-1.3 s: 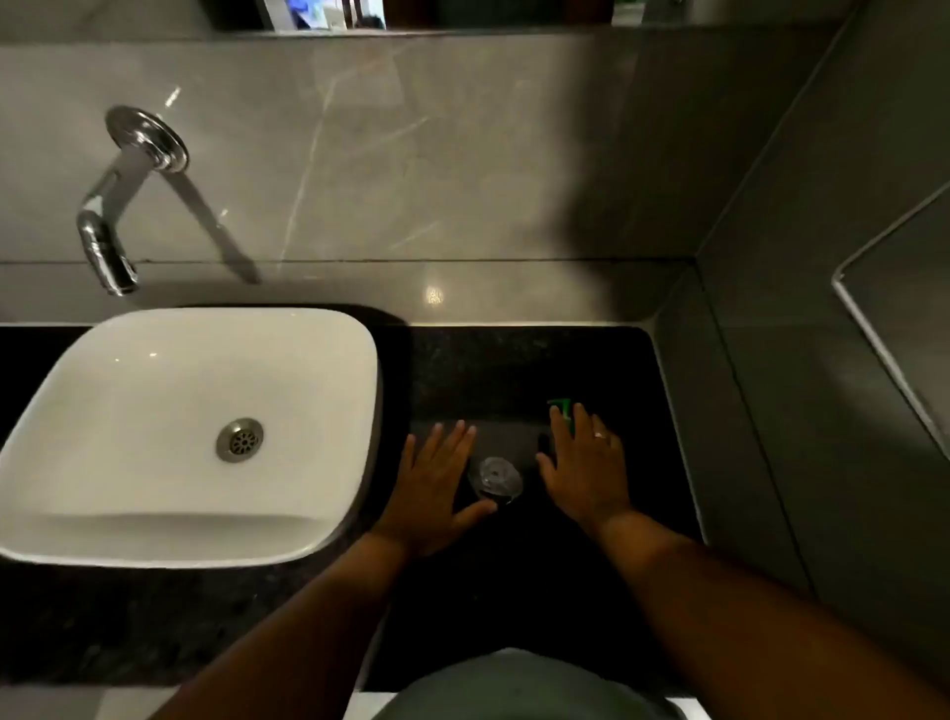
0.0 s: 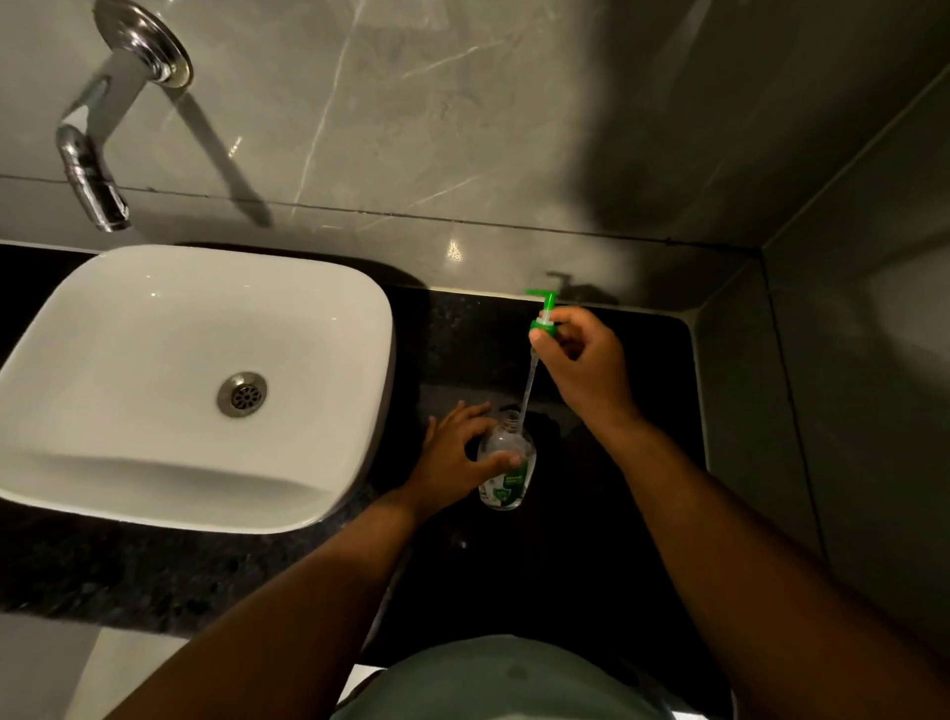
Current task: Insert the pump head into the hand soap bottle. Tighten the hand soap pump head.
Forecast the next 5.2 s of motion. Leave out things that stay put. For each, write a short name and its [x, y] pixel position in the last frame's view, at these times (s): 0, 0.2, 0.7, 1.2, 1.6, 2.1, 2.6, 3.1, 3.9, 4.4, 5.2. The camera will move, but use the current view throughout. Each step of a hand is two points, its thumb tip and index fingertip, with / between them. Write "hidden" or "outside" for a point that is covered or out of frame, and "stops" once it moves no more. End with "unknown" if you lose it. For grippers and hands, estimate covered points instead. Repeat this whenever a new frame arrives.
green soap pump head with tube: [545, 321] [550, 316] [517, 412] [526, 416] [519, 414] [526, 417] [522, 410] [540, 415] [524, 405] [536, 411] [543, 417]
clear hand soap bottle: [506, 466] [507, 469] [507, 471] [510, 476] [508, 477] [511, 472] [509, 468] [516, 469] [510, 465] [513, 464] [529, 437]
left hand: [517, 453]/[506, 420] [517, 457]/[508, 423] [520, 461]/[510, 421] [527, 468]/[519, 430] [525, 468]/[512, 430] [531, 465]/[514, 432] [529, 460]/[511, 428] [536, 465]/[524, 430] [526, 454]/[516, 417] [524, 454]/[505, 430] [541, 453]/[521, 408]
right hand: [533, 331]/[539, 317] [540, 324]/[545, 312] [508, 432]/[515, 413] [502, 436]/[552, 373] [504, 436]/[551, 373] [510, 434]/[549, 378] [512, 438]/[539, 378] [509, 432]/[542, 379] [510, 424]/[504, 402] [513, 424]/[519, 414] [564, 404]/[560, 399]

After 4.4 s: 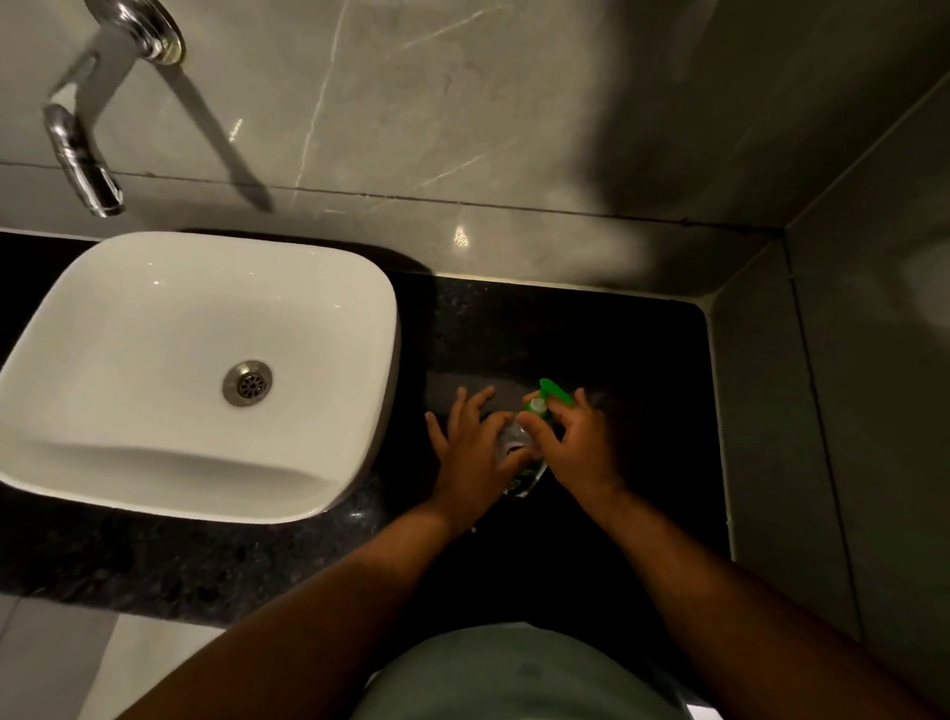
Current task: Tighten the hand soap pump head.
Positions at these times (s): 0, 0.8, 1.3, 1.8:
green soap pump head with tube: [545, 399] [553, 404] [544, 417] [544, 420]
clear hand soap bottle: [521, 453] [537, 426] stops
left hand: [532, 444]/[513, 419] [550, 442]/[529, 396] stops
right hand: [521, 413]/[527, 403] [574, 392]/[569, 387] [553, 412]/[554, 422] [551, 413]/[550, 419]

